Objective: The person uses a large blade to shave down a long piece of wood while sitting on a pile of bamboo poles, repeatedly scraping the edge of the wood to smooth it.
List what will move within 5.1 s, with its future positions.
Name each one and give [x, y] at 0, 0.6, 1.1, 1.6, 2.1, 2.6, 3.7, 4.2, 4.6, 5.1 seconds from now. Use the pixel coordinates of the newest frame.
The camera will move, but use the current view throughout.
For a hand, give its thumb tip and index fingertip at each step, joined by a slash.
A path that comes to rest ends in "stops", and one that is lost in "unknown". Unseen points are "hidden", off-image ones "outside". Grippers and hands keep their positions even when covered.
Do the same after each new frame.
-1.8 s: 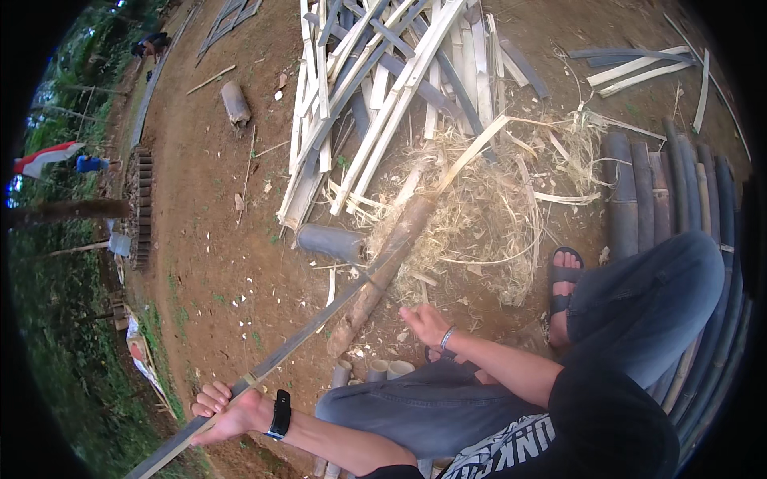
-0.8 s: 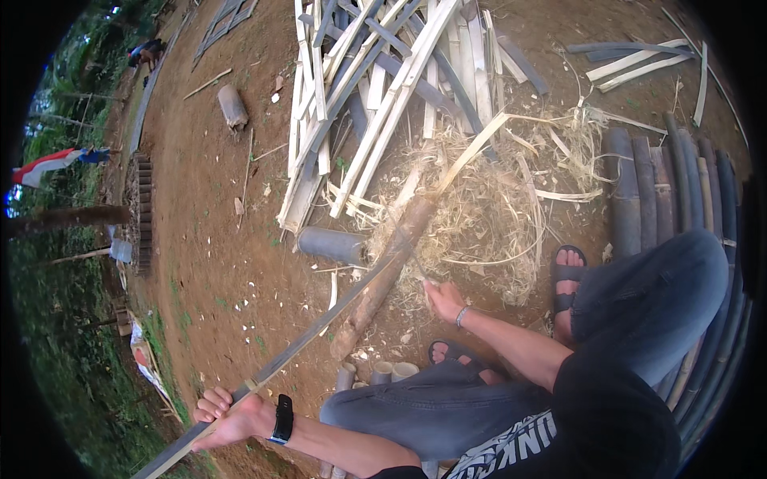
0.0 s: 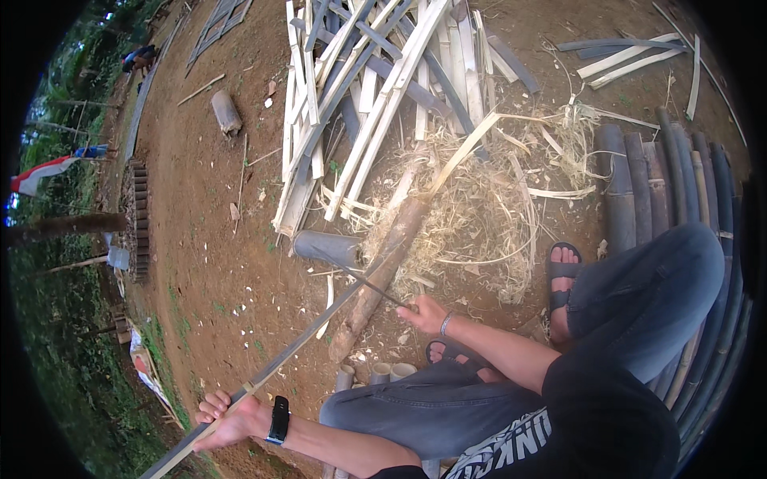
long bamboo strip: [296, 346] [290, 349] [288, 354] [288, 354] [294, 347] [290, 348] [251, 396] [238, 396] [241, 379] [261, 384]
machete: [380, 291] [342, 320] [360, 312] [355, 307] [371, 295] [403, 258] [413, 269] [423, 255] [351, 311] [386, 298]
left hand: [196, 451]/[210, 418] [198, 451]/[210, 417] [198, 458]/[211, 421] [194, 458]/[208, 421] [194, 457]/[207, 421] [191, 456]/[206, 419] [202, 451]/[216, 414] [196, 436]/[212, 408] [202, 428]/[217, 398] [200, 441]/[215, 409]
right hand: [397, 311]/[420, 318] [373, 349]/[391, 356] [374, 340]/[398, 358] [383, 332]/[405, 350] [400, 318]/[422, 335] [418, 284]/[432, 310] [426, 297]/[441, 323] [436, 281]/[460, 295] [386, 337]/[413, 349] [412, 329]/[434, 350]

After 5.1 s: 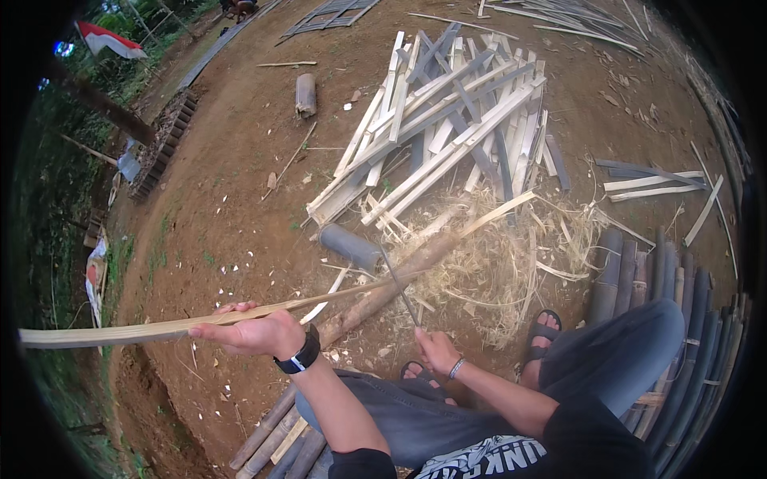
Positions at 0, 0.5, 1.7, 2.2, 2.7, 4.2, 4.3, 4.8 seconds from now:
long bamboo strip: [294, 305] [289, 308] [303, 291] [287, 290] [287, 292] [296, 288] stops
machete: [404, 297] [365, 304] [399, 287] [348, 286] [396, 288] [389, 281] [391, 280] [415, 283]
left hand: [190, 333]/[221, 313] [177, 354]/[208, 333] [166, 330]/[196, 314] [163, 326]/[206, 298] [164, 329]/[216, 319] [166, 325]/[216, 309] stops
right hand: [416, 330]/[425, 358] [387, 341]/[405, 363] [413, 308]/[427, 330] [373, 321]/[392, 346] [406, 306]/[419, 336] [399, 310]/[404, 338] [402, 311]/[409, 337] [417, 303]/[418, 332]

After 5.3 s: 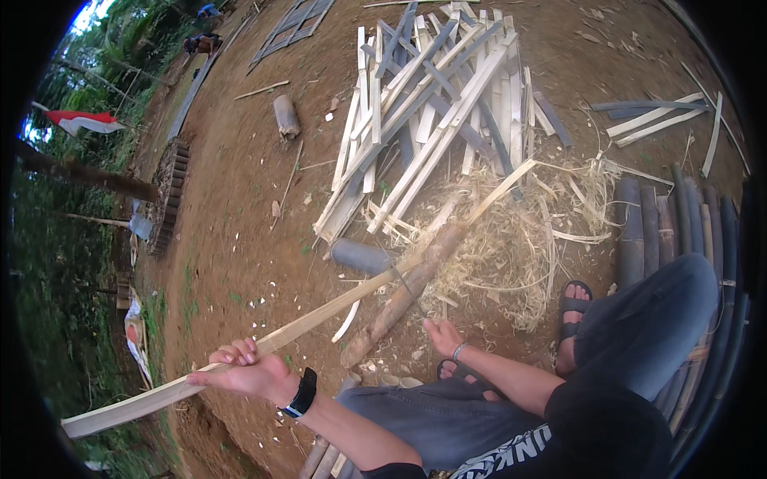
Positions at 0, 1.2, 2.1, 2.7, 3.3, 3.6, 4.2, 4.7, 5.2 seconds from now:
long bamboo strip: [298, 326] [288, 331] [162, 236] [312, 163] [429, 248] [421, 273] [441, 243] [462, 220] [444, 223]
machete: [410, 291] [432, 278] [425, 118] [415, 139] [430, 167] [414, 162] [440, 148] [469, 147] [455, 156]
left hand: [188, 384]/[227, 364] [190, 383]/[230, 365] [50, 207]/[104, 178] [158, 61]/[223, 44] [389, 403]/[415, 353] [415, 376]/[456, 346] [456, 333]/[459, 298] [546, 299]/[510, 286] [529, 303]/[518, 300]
right hand: [427, 314]/[439, 335] [436, 305]/[441, 330] [468, 262]/[506, 247] [472, 301]/[502, 280] [408, 225]/[414, 224] [399, 229]/[403, 228] [417, 197]/[417, 209] [435, 185]/[438, 193] [425, 187]/[423, 200]

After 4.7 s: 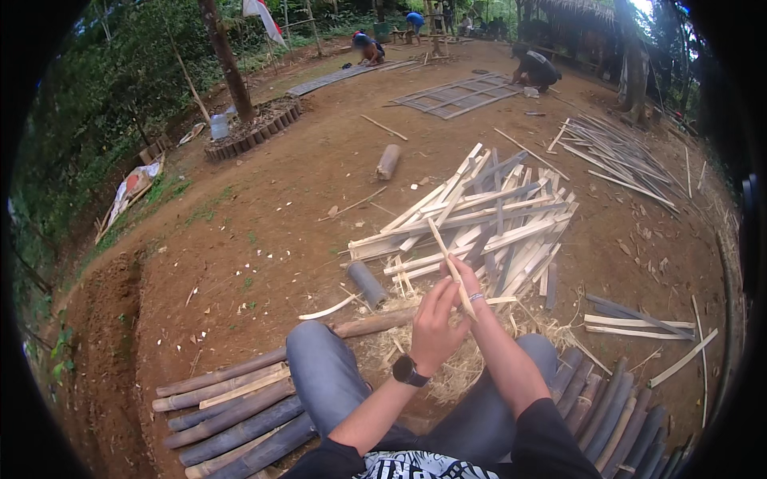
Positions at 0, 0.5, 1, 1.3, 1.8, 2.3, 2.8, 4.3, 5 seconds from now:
long bamboo strip: [453, 268] [444, 265] [442, 268] [440, 275] [432, 292] [437, 304] [445, 258] [330, 221] [330, 229]
machete: [478, 249] [469, 250] [470, 250] [469, 251] [460, 256] [459, 264] [469, 237] [501, 232] [476, 235]
left hand: [469, 310]/[458, 284] [461, 302]/[458, 289] [453, 331]/[453, 317] [414, 280]/[431, 288] [441, 318]/[450, 324] [437, 354]/[431, 362] [430, 352]/[421, 344] [228, 113]/[254, 169] [334, 212]/[343, 229]
right hand: [450, 255]/[448, 260] [445, 254]/[439, 260] [441, 256]/[436, 261] [441, 262]/[438, 268] [431, 283]/[435, 289] [433, 293]/[433, 298] [445, 267]/[447, 267] [472, 250]/[469, 259] [456, 259]/[454, 270]

